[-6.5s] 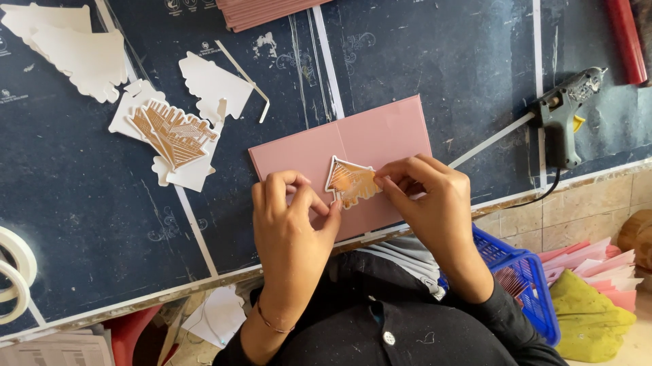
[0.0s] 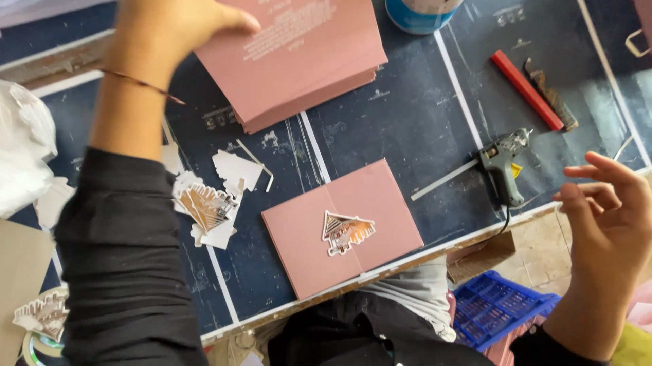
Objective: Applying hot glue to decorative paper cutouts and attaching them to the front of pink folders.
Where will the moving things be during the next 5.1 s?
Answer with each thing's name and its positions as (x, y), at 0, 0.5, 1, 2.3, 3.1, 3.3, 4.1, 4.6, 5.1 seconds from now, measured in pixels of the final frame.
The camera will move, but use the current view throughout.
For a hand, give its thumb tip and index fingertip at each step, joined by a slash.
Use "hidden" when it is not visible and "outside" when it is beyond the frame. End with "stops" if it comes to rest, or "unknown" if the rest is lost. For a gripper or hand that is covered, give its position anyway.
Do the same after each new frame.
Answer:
hot glue gun: (503, 163) (510, 159) (519, 155) (454, 211) (406, 244) (404, 243) (398, 248) (406, 234) (399, 248)
house-shaped paper cutout: (207, 207) (207, 207) (207, 205) (182, 207) (325, 223) (326, 222) (314, 207) (321, 214) (312, 209)
pink folder: (290, 49) (341, 208) (332, 219) stops
left hand: (265, 32)/(210, 15) (344, 244)/(345, 233) (224, 205)/(180, 196) (157, 214)/(164, 215) (315, 240)/(310, 234) (315, 239)/(312, 236) (303, 229)/(292, 226) (311, 232)/(301, 227) (299, 230)/(288, 224)
right hand: (563, 184)/(588, 160) (501, 180)/(525, 163) (511, 173)/(529, 166) (452, 224)/(430, 221) (382, 252)/(396, 248) (379, 249)/(397, 246) (376, 252)/(396, 249) (379, 237)/(403, 238) (377, 250)/(398, 250)

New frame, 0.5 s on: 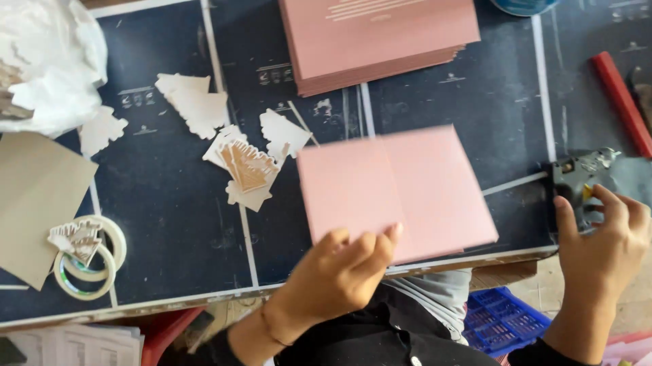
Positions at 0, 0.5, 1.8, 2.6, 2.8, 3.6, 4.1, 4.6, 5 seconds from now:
hot glue gun: (581, 178) (591, 175) (519, 223) (465, 249) (463, 247) (451, 251) (467, 238) (452, 250) (462, 241)
house-shaped paper cutout: (248, 165) (249, 163) (228, 161) (381, 208) (384, 208) (373, 189) (380, 198) (371, 190) (374, 192)
pink folder: (395, 195) (380, 204) stops
left hand: (390, 234)/(397, 223) (265, 167)/(223, 149) (204, 163)/(209, 165) (368, 224)/(361, 217) (370, 224)/(364, 219) (358, 210)/(346, 204) (365, 215)/(355, 208) (354, 210)/(342, 201) (355, 211)/(344, 203)
right hand: (563, 199)/(597, 186) (575, 194)/(597, 190) (516, 237)/(485, 229) (442, 253)/(450, 250) (437, 249)/(451, 248) (427, 249)/(448, 251) (439, 236)/(460, 241) (430, 248)/(449, 252) (435, 238)/(456, 245)

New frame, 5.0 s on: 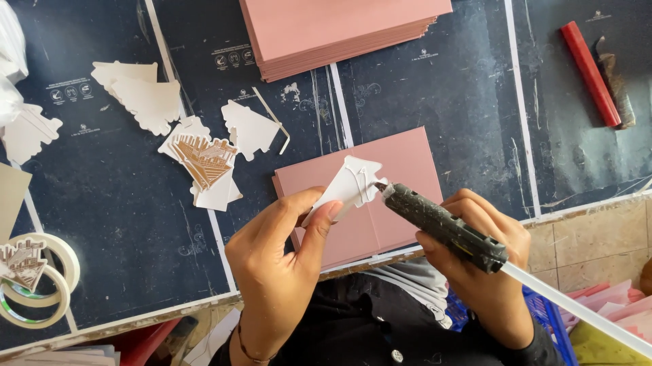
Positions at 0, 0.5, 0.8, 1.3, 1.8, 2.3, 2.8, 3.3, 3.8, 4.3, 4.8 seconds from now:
hot glue gun: (445, 228) (520, 168) (568, 143) (559, 148) stops
house-shaped paper cutout: (351, 184) (340, 175) (330, 173) (353, 174) (375, 190) (366, 209) (365, 205) stops
left hand: (332, 207)/(320, 199) (319, 192)/(317, 191) (323, 188)/(319, 191) (352, 195)/(342, 193) (347, 212)/(342, 212) (350, 222)/(343, 229) (349, 219)/(342, 226) (350, 219)/(338, 231) (348, 220)/(338, 231) (348, 220)/(337, 232) (347, 225)/(329, 237)
right hand: (419, 228)/(440, 232) (491, 182)/(526, 180) (550, 171)/(585, 147) (359, 225)/(372, 199) (407, 193)/(407, 184) (394, 204)/(394, 198) (390, 200)/(393, 193) (392, 202)/(396, 192) (393, 203)/(396, 195) (391, 203)/(396, 195) (390, 199)/(387, 196)

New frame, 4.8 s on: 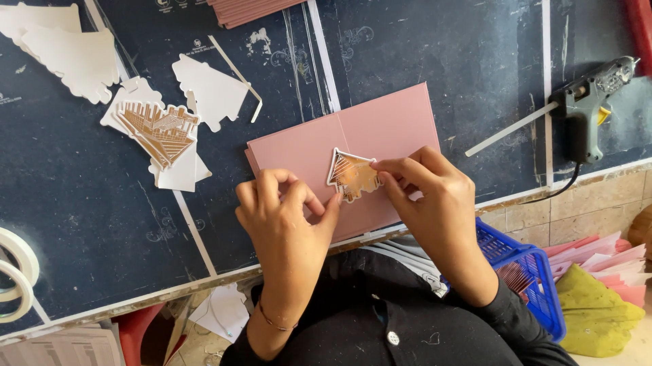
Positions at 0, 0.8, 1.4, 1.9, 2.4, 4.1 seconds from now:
left hand: (336, 201)/(316, 216) (417, 152)/(393, 61) (393, 13)/outside outside unknown
right hand: (384, 171)/(381, 167) (519, 142)/(519, 126) (561, 138)/(608, 124) (559, 135)/(608, 118) (552, 130)/(598, 114) (556, 121)/(603, 107)

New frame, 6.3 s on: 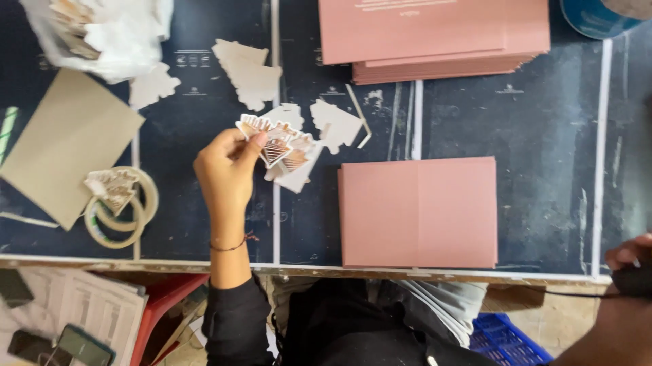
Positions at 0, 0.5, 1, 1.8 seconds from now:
hot glue gun: (634, 277) (604, 249) (573, 221) (511, 253)
house-shaped paper cutout: (269, 139) (292, 124) (389, 155) (420, 212)
left hand: (262, 135)/(257, 141) (257, 140)/(261, 137) (360, 176)/(360, 169) (426, 213)/(413, 213)

